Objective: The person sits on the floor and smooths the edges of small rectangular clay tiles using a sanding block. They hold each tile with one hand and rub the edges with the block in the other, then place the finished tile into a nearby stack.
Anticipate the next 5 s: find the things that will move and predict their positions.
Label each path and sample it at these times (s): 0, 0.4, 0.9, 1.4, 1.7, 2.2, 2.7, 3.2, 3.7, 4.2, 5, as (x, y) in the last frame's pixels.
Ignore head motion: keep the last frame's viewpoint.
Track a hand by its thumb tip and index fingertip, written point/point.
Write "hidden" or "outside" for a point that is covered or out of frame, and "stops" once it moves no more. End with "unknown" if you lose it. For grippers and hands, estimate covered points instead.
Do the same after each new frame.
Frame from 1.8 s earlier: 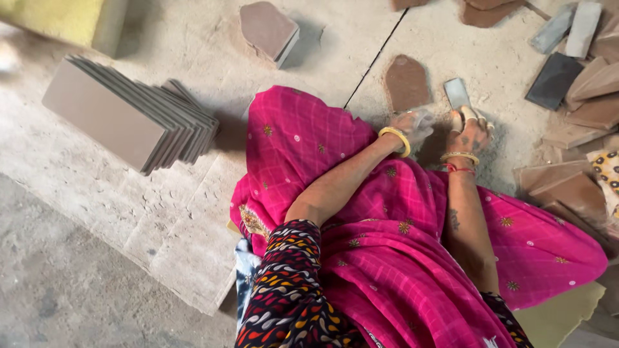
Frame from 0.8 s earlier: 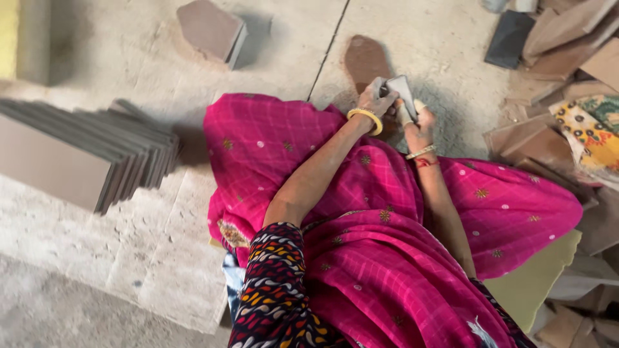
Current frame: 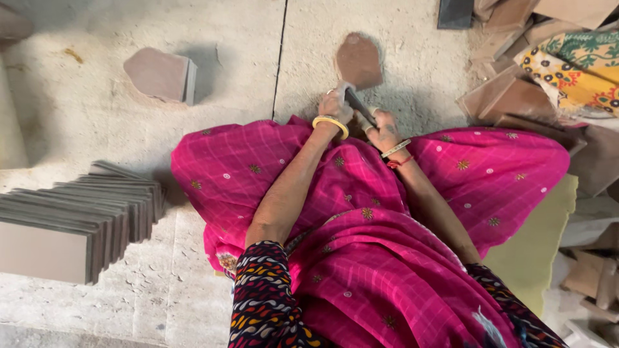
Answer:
light grey sanding block: (359, 105) (389, 91) (388, 87) (361, 89) (356, 62) (351, 53) (348, 63) (345, 57) (366, 63) (352, 41) (352, 40)
left hand: (349, 99)/(352, 81) (347, 97)/(338, 71) (343, 94)/(331, 65) (329, 76)/(339, 84) (339, 81)/(333, 86) (342, 102)/(334, 97) (338, 101)/(332, 86) (341, 102)/(336, 96) (344, 101)/(340, 93) (343, 100)/(335, 92) (345, 102)/(337, 101)
right hand: (360, 113)/(358, 110) (387, 94)/(392, 81) (385, 103)/(390, 84) (352, 105)/(359, 85) (358, 88)/(349, 68) (350, 74)/(348, 71) (350, 89)/(340, 72) (351, 82)/(345, 68) (351, 85)/(359, 66) (350, 73)/(351, 66) (356, 78)/(355, 71)

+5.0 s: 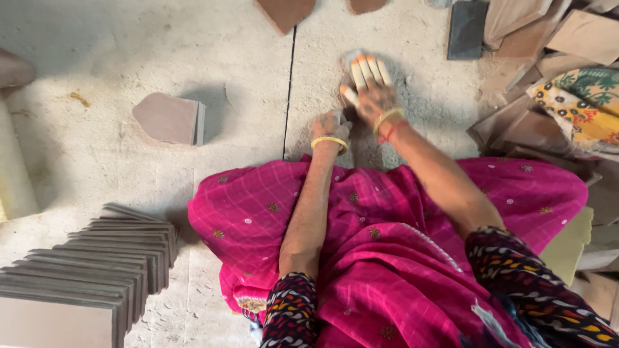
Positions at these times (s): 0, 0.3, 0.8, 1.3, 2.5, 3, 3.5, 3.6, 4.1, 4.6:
light grey sanding block: (358, 65) (373, 70) (372, 74) (347, 98) (374, 87) (351, 85) (374, 75) (371, 67) (343, 90) (375, 90)
left hand: (352, 125)/(344, 123) (350, 124)/(340, 116) (350, 122)/(342, 121) (292, 90)/(290, 83) (342, 108)/(342, 87) (339, 102)/(329, 79) (342, 110)/(342, 84) (339, 105)/(335, 86) (318, 97)/(318, 76) (326, 96)/(323, 79)
right hand: (363, 102)/(362, 95) (368, 117)/(365, 93) (357, 101)/(367, 79) (344, 111)/(344, 87) (355, 108)/(372, 76) (354, 113)/(353, 91) (354, 105)/(373, 67) (347, 101)/(370, 65) (336, 108)/(348, 83) (347, 112)/(374, 79)

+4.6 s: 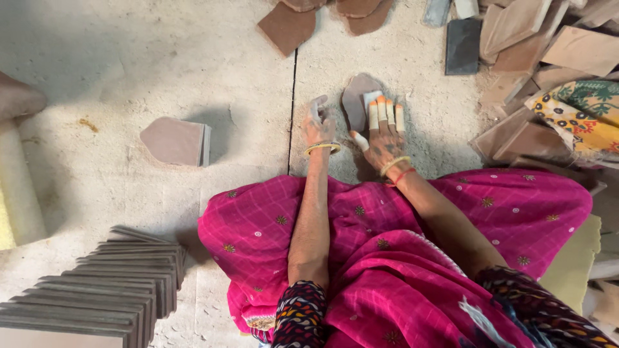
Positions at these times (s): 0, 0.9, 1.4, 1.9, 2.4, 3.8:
brown pointed clay tile: (362, 101) (362, 101) (362, 101) (362, 101) (365, 97) (353, 113)
light grey sanding block: (375, 105) (349, 101) (365, 76) (371, 120) (387, 109) (356, 86)
left hand: (327, 112)/(324, 96) (332, 104)/(328, 92) (325, 107)/(321, 92) (329, 106)/(334, 79) (364, 122)/(352, 64) (345, 115)/(333, 114)
right hand: (349, 128)/(374, 94) (339, 130)/(344, 92) (347, 114)/(370, 103) (351, 140)/(371, 113) (390, 127)/(392, 113) (360, 130)/(362, 118)

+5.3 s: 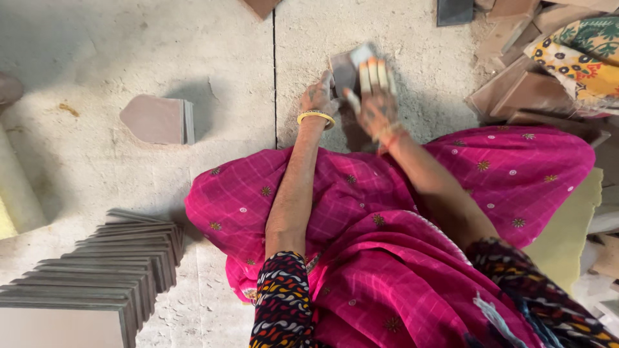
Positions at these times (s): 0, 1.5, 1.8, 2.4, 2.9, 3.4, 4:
brown pointed clay tile: (349, 75) (356, 71) (356, 71) (344, 74) (343, 86) (353, 88) (344, 88)
light grey sanding block: (366, 60) (338, 82) (330, 62) (355, 49) (352, 73) (341, 97) (355, 67)
left hand: (342, 103)/(330, 82) (308, 68)/(301, 52) (306, 67)/(296, 57) (332, 61)/(319, 38) (327, 63)/(321, 56) (316, 56)/(312, 49) (330, 70)/(324, 68)
right hand: (345, 92)/(365, 65) (329, 105)/(336, 74) (324, 93)/(335, 61) (341, 91)/(357, 60) (334, 104)/(355, 70) (333, 130)/(342, 95) (335, 96)/(354, 61)

